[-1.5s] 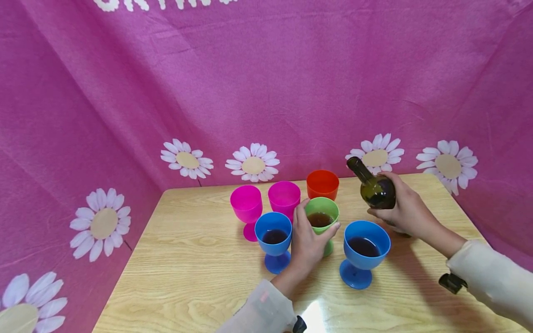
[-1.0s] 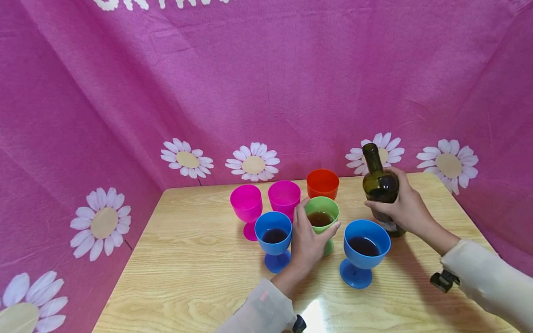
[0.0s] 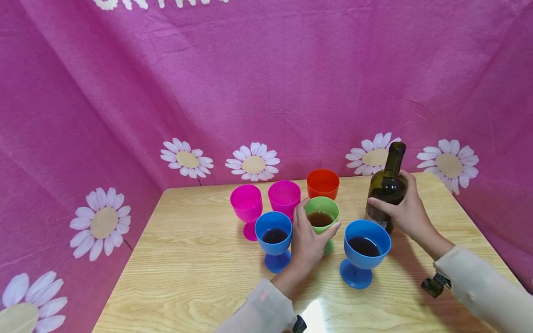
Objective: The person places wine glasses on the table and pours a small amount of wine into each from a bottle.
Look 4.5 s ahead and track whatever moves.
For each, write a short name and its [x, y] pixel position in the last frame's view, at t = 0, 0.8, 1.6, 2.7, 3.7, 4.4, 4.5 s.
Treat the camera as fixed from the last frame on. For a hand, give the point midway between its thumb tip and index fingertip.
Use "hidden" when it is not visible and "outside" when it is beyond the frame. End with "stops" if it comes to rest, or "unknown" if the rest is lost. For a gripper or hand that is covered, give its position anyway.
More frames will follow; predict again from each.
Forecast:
left hand: [325, 208] [325, 208] [329, 199] [320, 175] [321, 179] stops

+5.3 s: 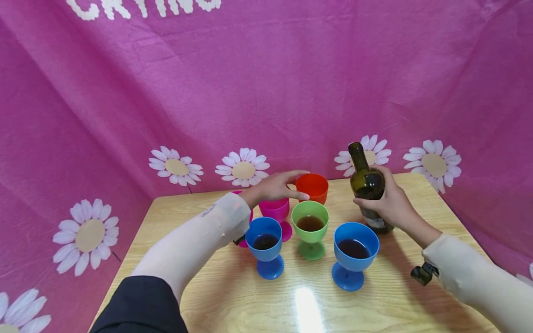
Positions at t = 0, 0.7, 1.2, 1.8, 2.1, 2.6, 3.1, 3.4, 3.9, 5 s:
dark green glass wine bottle: [370, 190] [370, 197] [378, 196] [381, 193] [382, 191] [384, 189] [386, 187] stops

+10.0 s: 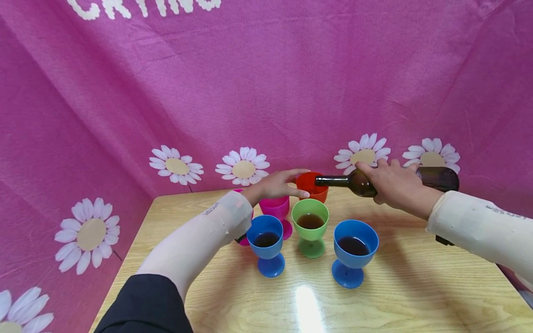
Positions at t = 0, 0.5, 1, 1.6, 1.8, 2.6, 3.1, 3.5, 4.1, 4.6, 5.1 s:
dark green glass wine bottle: [387, 181] [387, 182] [387, 181] [387, 181] [388, 181] [388, 182] [388, 183] [386, 185] [383, 189] [377, 193] [370, 193]

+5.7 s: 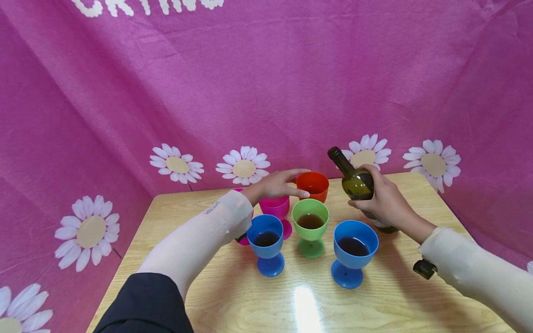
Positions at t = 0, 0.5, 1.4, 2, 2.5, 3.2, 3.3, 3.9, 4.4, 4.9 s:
right hand: [354, 184] [355, 183] [365, 184] stops

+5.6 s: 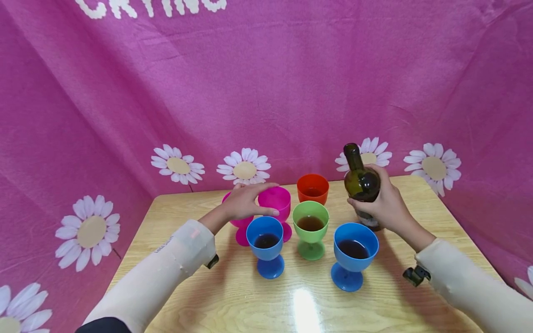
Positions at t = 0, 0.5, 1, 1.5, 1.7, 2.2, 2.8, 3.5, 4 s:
dark green glass wine bottle: [364, 189] [353, 187] stops
right hand: [357, 182] [345, 184] [337, 185] [332, 188] stops

